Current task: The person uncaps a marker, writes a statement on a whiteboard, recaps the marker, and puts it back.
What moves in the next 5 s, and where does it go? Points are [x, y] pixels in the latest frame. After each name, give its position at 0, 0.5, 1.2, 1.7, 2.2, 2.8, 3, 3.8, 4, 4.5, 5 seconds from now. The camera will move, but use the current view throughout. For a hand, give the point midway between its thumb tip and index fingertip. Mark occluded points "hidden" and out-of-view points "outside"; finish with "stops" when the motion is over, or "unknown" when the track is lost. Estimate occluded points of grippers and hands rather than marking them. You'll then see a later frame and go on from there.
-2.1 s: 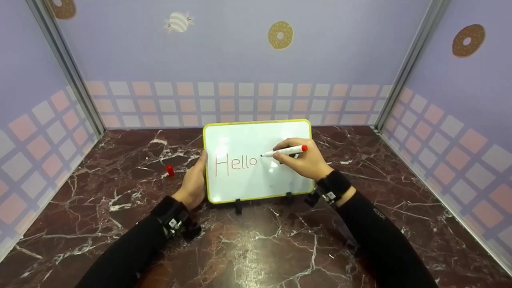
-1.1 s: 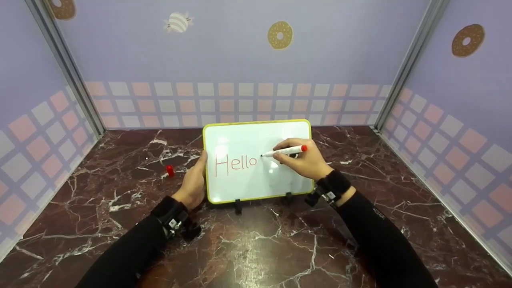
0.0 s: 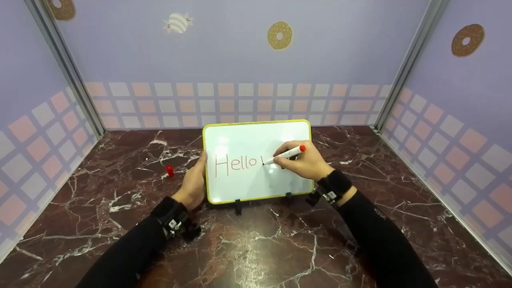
white marker with red end: [286, 155] [286, 155] [288, 151] [289, 150] [289, 150] [290, 153] [290, 154] [292, 150] stops
right hand: [272, 156] [272, 155] [274, 151] [274, 149] [275, 150] [275, 153] [275, 154] [278, 150] stops

